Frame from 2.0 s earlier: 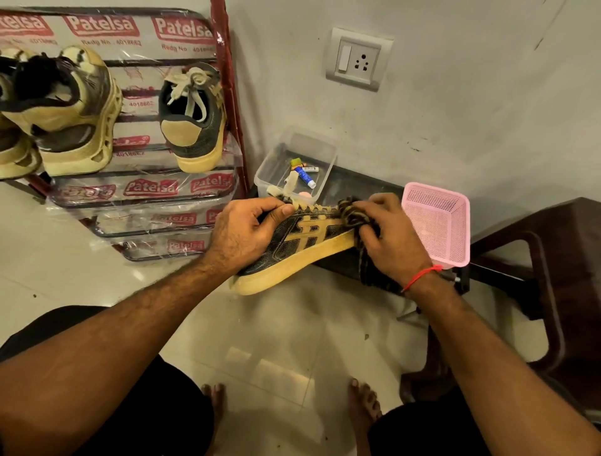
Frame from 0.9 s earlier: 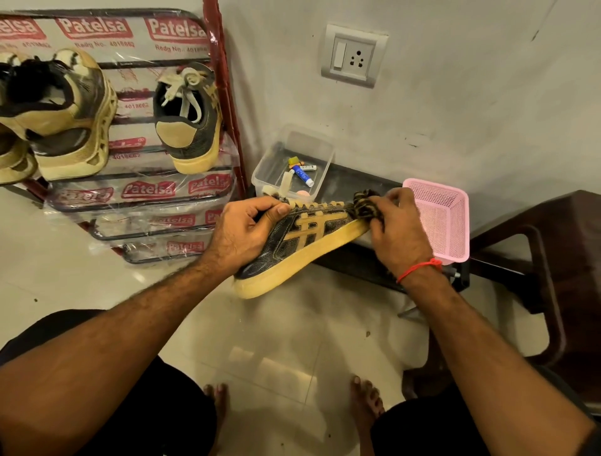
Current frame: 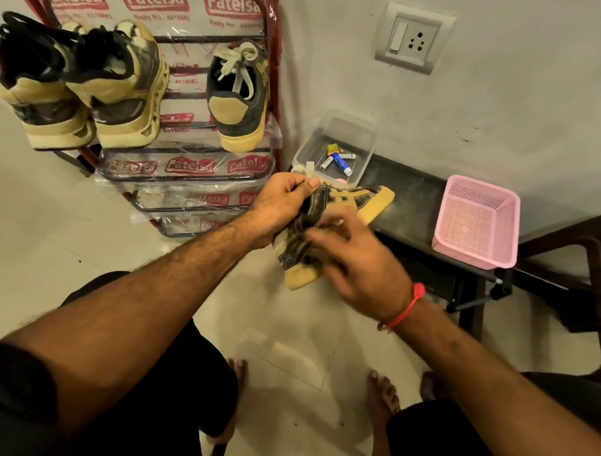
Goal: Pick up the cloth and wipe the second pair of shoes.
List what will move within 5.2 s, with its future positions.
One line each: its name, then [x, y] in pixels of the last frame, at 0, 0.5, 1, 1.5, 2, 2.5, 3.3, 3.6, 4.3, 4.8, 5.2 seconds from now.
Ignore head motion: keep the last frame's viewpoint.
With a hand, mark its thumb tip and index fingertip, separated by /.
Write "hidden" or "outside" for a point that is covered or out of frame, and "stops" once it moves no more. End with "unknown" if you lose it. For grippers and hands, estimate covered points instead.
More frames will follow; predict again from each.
grey sneaker with tan stripes and sole: [324, 216] [320, 231] [328, 237] [328, 224] [329, 243] [313, 254] [338, 272] [360, 229] [354, 208] [336, 211] [335, 234]
dark checked cloth: [305, 243] [338, 249] [338, 227] [369, 243] [382, 235] [375, 260] [387, 239] [393, 230] [377, 197] [353, 213] [358, 201]
left hand: [316, 180]/[316, 202] [320, 182]/[320, 205] [328, 186]/[328, 206] [322, 178]/[329, 198] [337, 224]/[356, 208] [324, 194]/[326, 186] [365, 217]/[354, 201] [368, 240]/[371, 187] [355, 209]/[353, 159] [336, 177]/[326, 144] [328, 171]/[325, 146]
right hand: [319, 265]/[308, 242] [346, 236]/[336, 214] [345, 238]/[334, 214] [374, 214]/[370, 195] [384, 209]/[375, 190] [392, 231]/[387, 206] [405, 213]/[407, 188] [404, 211]/[404, 183] [385, 217]/[387, 186] [355, 230]/[360, 203] [355, 223]/[361, 198]

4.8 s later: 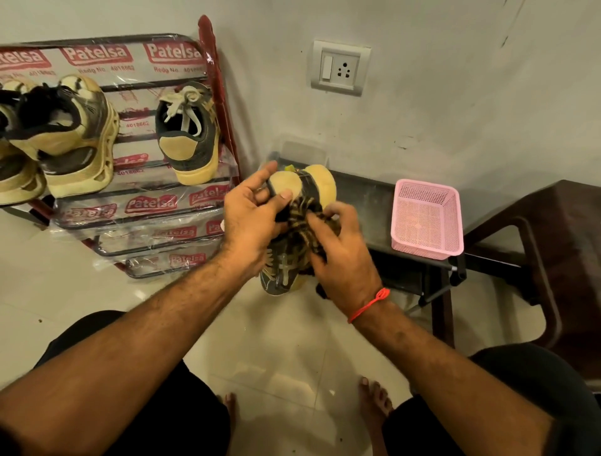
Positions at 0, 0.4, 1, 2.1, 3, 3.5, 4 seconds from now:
grey sneaker with tan stripes and sole: [291, 226] [294, 247] [286, 227] [312, 252] [292, 266] [275, 250] [264, 250]
dark checked cloth: [305, 226] [307, 214] [315, 218] [349, 212] [312, 239] [292, 270] [290, 305]
left hand: [285, 196]/[272, 167] [277, 191]/[271, 169] [268, 181]/[264, 157] [308, 201]/[275, 142] [279, 188]/[268, 154] [275, 185]/[272, 159] [249, 184]/[242, 162]
right hand: [309, 241]/[311, 216] [308, 234]/[310, 211] [318, 219]/[313, 198] [353, 188]/[352, 167] [308, 232]/[299, 207] [293, 271]/[277, 252] [293, 312]/[278, 297]

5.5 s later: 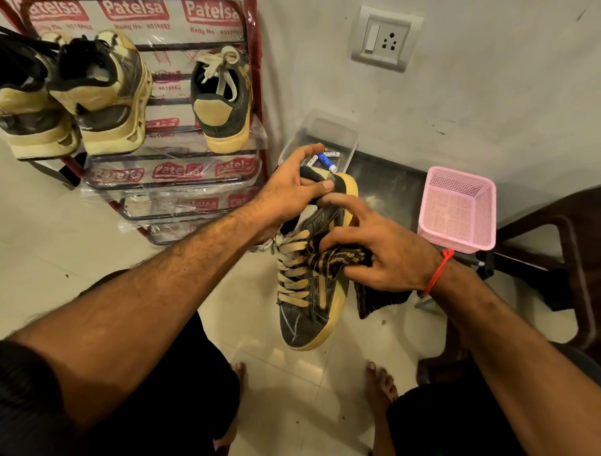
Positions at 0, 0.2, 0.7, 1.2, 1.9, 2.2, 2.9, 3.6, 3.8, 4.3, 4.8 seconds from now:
grey sneaker with tan stripes and sole: [310, 256] [310, 255] [358, 244] [333, 220] [317, 200] [317, 207] [315, 204] [317, 208] [322, 204] [310, 212] [306, 228]
dark checked cloth: [349, 263] [350, 268] [414, 250] [406, 199] [374, 278] [387, 223] [375, 236] [375, 270] [407, 205] [377, 243] [374, 284]
left hand: [329, 185]/[322, 148] [336, 195]/[327, 148] [352, 252]/[376, 185] [317, 172]/[326, 148] [296, 149]/[313, 142] [304, 156]/[318, 139] [302, 155]/[315, 143] [308, 162]/[320, 157] [303, 153]/[317, 143] [301, 162]/[313, 160] [299, 175]/[311, 173]
right hand: [338, 264]/[320, 248] [337, 273]/[321, 256] [391, 222]/[376, 226] [399, 200]/[393, 180] [363, 245]/[346, 230] [382, 222]/[368, 202] [369, 245]/[351, 226] [361, 243]/[345, 223] [408, 208]/[397, 185] [356, 227]/[357, 204] [343, 252]/[339, 231]

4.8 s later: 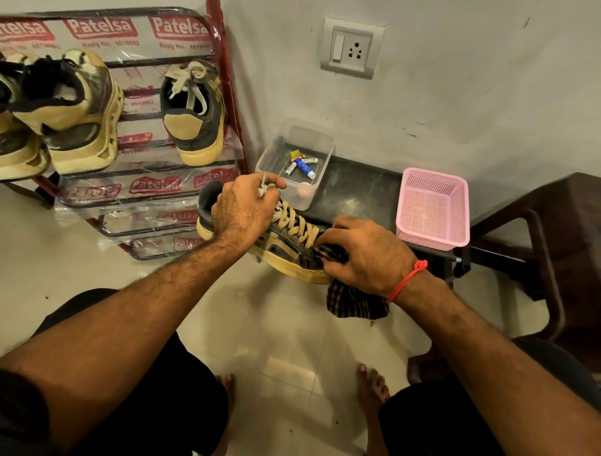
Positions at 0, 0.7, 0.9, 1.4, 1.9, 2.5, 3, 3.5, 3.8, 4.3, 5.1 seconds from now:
grey sneaker with tan stripes and sole: [282, 235] [278, 227] [286, 230] [292, 226] [280, 212] [280, 219] [313, 207] [322, 205] [325, 203] [336, 202] [314, 218]
dark checked cloth: [349, 287] [369, 275] [359, 266] [373, 261] [365, 232] [357, 278] [354, 224] [319, 267] [318, 223] [312, 227] [347, 215]
left hand: [272, 183]/[283, 182] [259, 182]/[269, 183] [273, 180]/[285, 181] [279, 173]/[295, 170] [264, 165]/[277, 162] [265, 167]/[277, 165] [301, 186]/[293, 174] [301, 180]/[304, 168] [305, 179]/[307, 170] [302, 175]/[305, 168] [286, 180]/[290, 173]
right hand: [317, 257]/[313, 237] [353, 237]/[348, 231] [343, 247]/[331, 235] [361, 229]/[352, 218] [362, 225]/[353, 214] [337, 250]/[326, 239] [362, 198]/[362, 181] [328, 216]/[322, 196] [318, 220]/[314, 200] [319, 220]/[316, 201] [334, 222]/[334, 201]

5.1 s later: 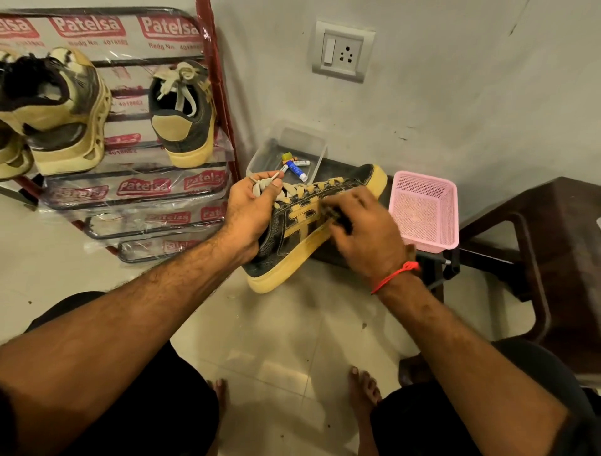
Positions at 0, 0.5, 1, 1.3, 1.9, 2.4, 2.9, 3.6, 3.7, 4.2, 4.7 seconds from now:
grey sneaker with tan stripes and sole: [305, 221] [301, 212] [302, 246] [291, 215] [294, 224] [299, 232] [298, 243] [301, 230] [306, 239] [289, 253] [272, 249]
dark checked cloth: [338, 218] [313, 265] [339, 241] [311, 286] [340, 246] [357, 211] [343, 230] [349, 218] [356, 217] [325, 235] [319, 252]
left hand: [277, 183]/[281, 175] [276, 180]/[285, 186] [314, 225]/[308, 184] [280, 195]/[278, 168] [283, 196]/[287, 173] [298, 200]/[303, 176] [301, 199]/[308, 169] [307, 204]/[289, 157] [312, 197]/[293, 155] [304, 201]/[289, 163] [295, 193]/[291, 155]
right hand: [324, 225]/[325, 204] [304, 231]/[301, 212] [335, 203]/[334, 192] [290, 257]/[283, 241] [331, 213]/[325, 193] [344, 203]/[339, 185] [341, 204]/[338, 195] [349, 195]/[346, 184] [359, 192]/[356, 183] [315, 233]/[300, 221] [322, 240]/[293, 233]

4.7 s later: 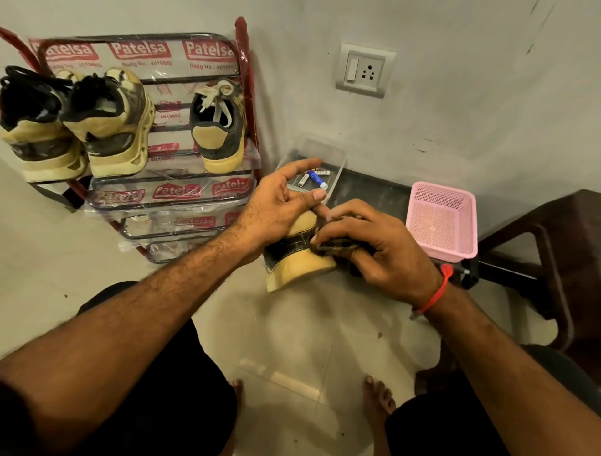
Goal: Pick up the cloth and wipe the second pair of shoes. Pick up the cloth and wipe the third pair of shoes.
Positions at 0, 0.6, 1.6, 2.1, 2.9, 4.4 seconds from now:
grey sneaker with tan stripes and sole: [299, 246] [261, 269] [109, 115] [163, 98] [167, 117] [167, 117]
dark checked cloth: [343, 248] [355, 258] [265, 234] [276, 215] [261, 215] [390, 217]
chunky beige and grey sneaker: [113, 122] [113, 122] [113, 122] [113, 122] [112, 123] [315, 255]
left hand: [322, 195]/[318, 161] [284, 276]/[307, 209] [105, 165]/[108, 129] [177, 130]/[176, 109] [102, 111]/[90, 123] [303, 208]/[299, 229]
right hand: [346, 238]/[320, 230] [341, 239]/[330, 228] [274, 190]/[269, 175] [287, 177]/[284, 162] [261, 206]/[275, 170] [385, 205]/[397, 173]

